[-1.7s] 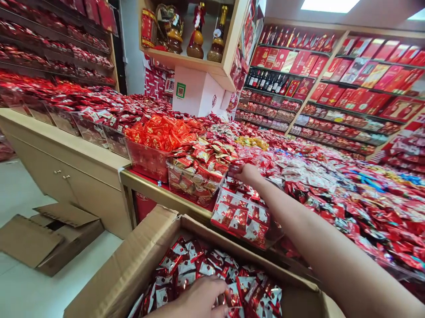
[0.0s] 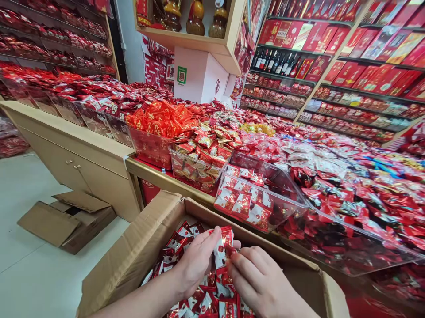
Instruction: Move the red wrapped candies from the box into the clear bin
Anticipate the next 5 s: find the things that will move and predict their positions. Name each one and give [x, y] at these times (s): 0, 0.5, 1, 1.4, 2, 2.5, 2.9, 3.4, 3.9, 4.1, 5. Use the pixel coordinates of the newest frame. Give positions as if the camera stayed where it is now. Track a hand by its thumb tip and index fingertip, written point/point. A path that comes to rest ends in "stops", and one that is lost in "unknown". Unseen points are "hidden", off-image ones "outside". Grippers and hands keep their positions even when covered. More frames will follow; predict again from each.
red and white wrapped candy: [223, 246] [233, 158] hidden hidden hidden hidden hidden hidden hidden hidden hidden
red and white wrapped candy: hidden hidden hidden hidden hidden [234, 255] [239, 257] [240, 258] [237, 256] [237, 258] [301, 183]
left hand: [219, 226]/[235, 235] [218, 224]/[230, 245] [229, 248]/[229, 262] outside/[218, 301] [230, 296]/[237, 273] [238, 259]/[242, 253] [240, 261]/[232, 267] [237, 253]/[231, 258] [241, 260]/[236, 246] [239, 265]/[239, 253] [238, 268]/[239, 259]
right hand: [242, 277]/[230, 272] [239, 161]/[239, 162] [234, 167]/[238, 168] [253, 268]/[251, 276] [259, 280]/[247, 271] [244, 258]/[239, 250] [249, 255]/[244, 256] [249, 254]/[244, 255] [248, 257]/[247, 266] [244, 263]/[242, 256] [305, 196]/[303, 180]

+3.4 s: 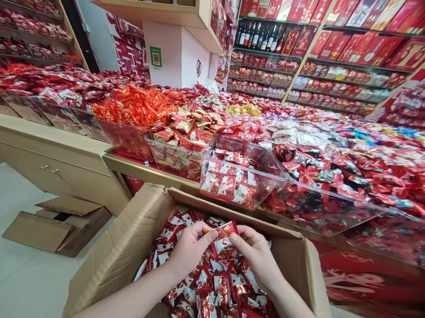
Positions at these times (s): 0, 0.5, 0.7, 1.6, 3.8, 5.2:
red and white wrapped candy: [224, 238] [221, 237] [221, 239] [269, 157] [251, 176] hidden
left hand: [220, 234]/[216, 239] [223, 240]/[221, 228] [222, 245]/[224, 234] [220, 248]/[222, 239] [216, 258]/[220, 262] [206, 309]/[216, 285]
right hand: [232, 234]/[229, 235] [231, 236]/[232, 244] [227, 242]/[227, 236] [273, 169]/[271, 154] [247, 181]/[250, 176] [273, 276]/[256, 275]

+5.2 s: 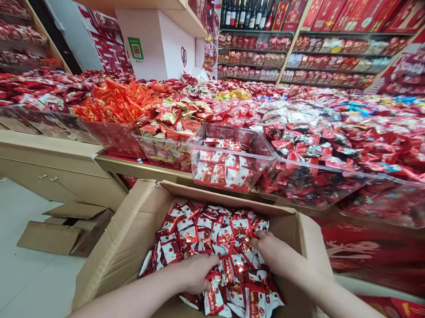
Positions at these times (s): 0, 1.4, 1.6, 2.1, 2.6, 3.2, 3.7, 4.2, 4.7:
red and white wrapped candy: hidden [220, 221] [219, 223] [217, 227] [216, 228] [215, 226] [215, 229] [217, 218] [206, 131]
left hand: [209, 288]/[217, 266] [210, 212]/[212, 219] [215, 221]/[216, 217] [222, 238]/[222, 226] [222, 233]/[223, 228] [213, 218]/[215, 226] [216, 219]/[220, 224] [219, 232]/[216, 212] [218, 246]/[224, 233]
right hand: [269, 252]/[253, 254] [231, 214]/[231, 221] [228, 217]/[230, 223] [225, 226]/[227, 231] [220, 230]/[223, 233] [220, 231]/[224, 230] [222, 229]/[224, 232] [231, 217]/[227, 217] [209, 143]/[210, 144]

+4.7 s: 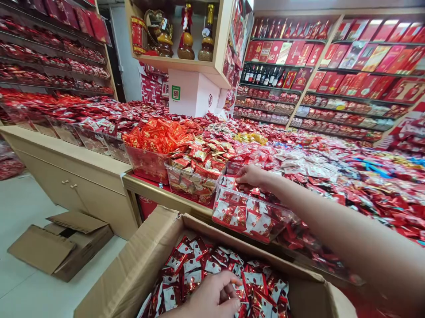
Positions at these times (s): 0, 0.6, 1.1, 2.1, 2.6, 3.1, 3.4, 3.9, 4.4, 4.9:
red and white wrapped candy: hidden hidden hidden hidden hidden hidden hidden hidden [221, 270] [228, 263]
left hand: [238, 307]/[244, 289] outside/[242, 313] outside/[243, 317] outside outside outside outside outside/[229, 313] [232, 281]/[229, 276] [231, 266]/[230, 258]
right hand: [235, 181]/[236, 182] [233, 191]/[235, 192] [235, 199]/[239, 200] [238, 205]/[231, 198] [229, 195]/[232, 194] [234, 304]/[234, 309] outside outside [231, 268]/[230, 270] [238, 267]/[234, 260]

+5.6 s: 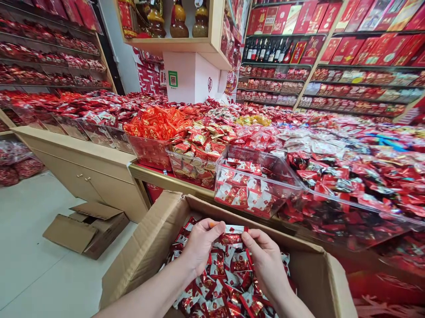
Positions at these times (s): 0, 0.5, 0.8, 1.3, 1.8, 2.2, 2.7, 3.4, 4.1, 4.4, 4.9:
red and white wrapped candy: [232, 235] [237, 237] [236, 239] [232, 243] [231, 236] [249, 149] hidden hidden hidden hidden hidden
left hand: [223, 223]/[219, 229] [235, 244]/[231, 237] [235, 248]/[228, 230] [234, 252]/[240, 233] [228, 239]/[233, 227] [235, 248]/[239, 243] [234, 273]/[244, 271] [232, 276]/[239, 273] [219, 268]/[223, 256] [224, 270]/[227, 259] [231, 244]/[231, 247]
right hand: [244, 235]/[243, 237] [247, 234]/[245, 234] [247, 234]/[245, 240] [244, 235]/[241, 241] [244, 240]/[241, 246] [256, 150]/[260, 157] unknown

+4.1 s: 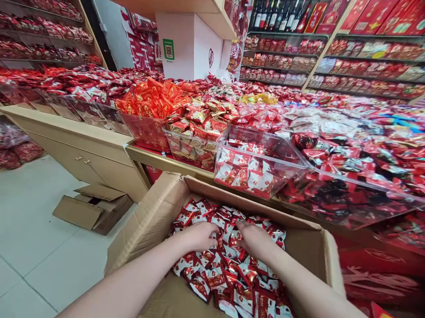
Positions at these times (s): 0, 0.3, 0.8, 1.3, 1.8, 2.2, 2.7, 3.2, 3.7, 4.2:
red and white wrapped candy: hidden hidden [236, 223] [240, 227] [242, 223] [239, 223] [232, 229] [232, 234] [239, 225] [254, 147]
left hand: [217, 243]/[220, 233] [222, 245]/[224, 236] [229, 222]/[228, 224] [231, 220]/[231, 222] [232, 215]/[231, 218] [241, 228]/[236, 224] [237, 229]/[233, 224] [237, 237]/[231, 235] [235, 224]/[238, 232] [237, 231]/[234, 231]
right hand: [239, 242]/[235, 233] [242, 248]/[241, 243] [244, 233]/[239, 230] [252, 234]/[249, 239] [254, 231]/[255, 237] [250, 225]/[250, 228] [242, 231]/[246, 238] [242, 232]/[244, 239] [243, 229]/[244, 230] [259, 142]/[259, 143]

